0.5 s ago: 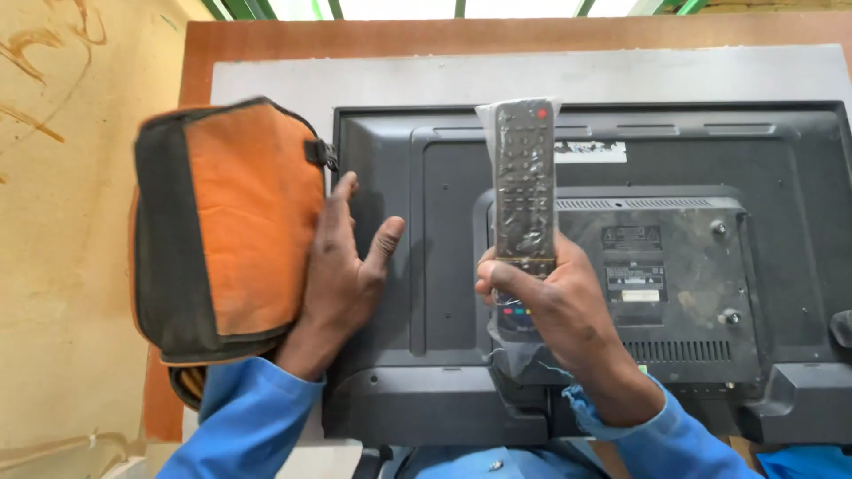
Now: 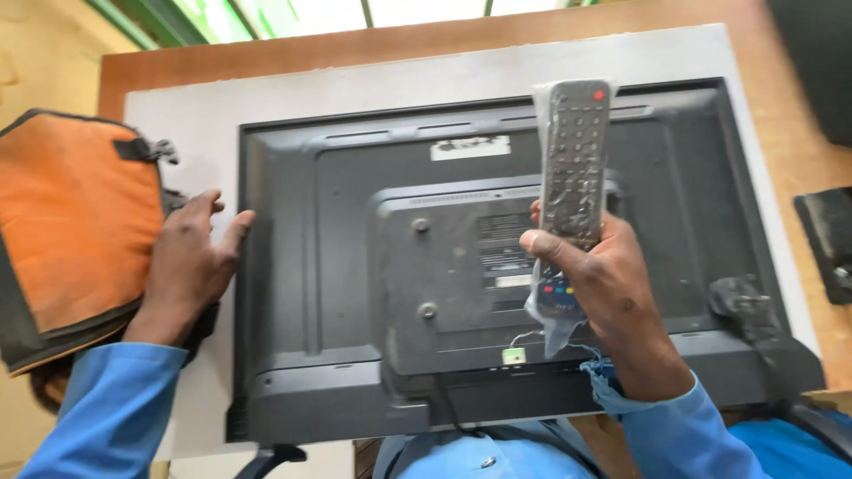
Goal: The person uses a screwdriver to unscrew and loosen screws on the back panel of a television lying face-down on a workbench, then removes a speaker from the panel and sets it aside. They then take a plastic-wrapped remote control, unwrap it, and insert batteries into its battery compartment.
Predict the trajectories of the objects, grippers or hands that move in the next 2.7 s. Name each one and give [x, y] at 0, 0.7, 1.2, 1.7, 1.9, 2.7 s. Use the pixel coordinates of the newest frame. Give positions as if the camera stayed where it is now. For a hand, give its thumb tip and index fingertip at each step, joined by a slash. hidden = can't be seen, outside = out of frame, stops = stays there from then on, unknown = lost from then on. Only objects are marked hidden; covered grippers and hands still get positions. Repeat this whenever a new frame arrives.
plastic-wrapped remote control: [570, 200] [762, 219] outside [838, 234] [810, 236] [798, 254]
orange and black tool bag: [77, 239] [171, 239] stops
black power plug with cord: [740, 305] [740, 305] [740, 305] [740, 305] [740, 305] [781, 297]
left hand: [249, 217]/[221, 196] [294, 235]/[229, 242] [297, 249]/[241, 244] [301, 253]/[240, 244] [307, 253]/[243, 245] [289, 235]/[225, 248]
right hand: [529, 235]/[531, 217] [732, 210]/[759, 233] [800, 230]/outside [842, 268]/outside [813, 279]/[833, 229] [754, 300]/[783, 303]

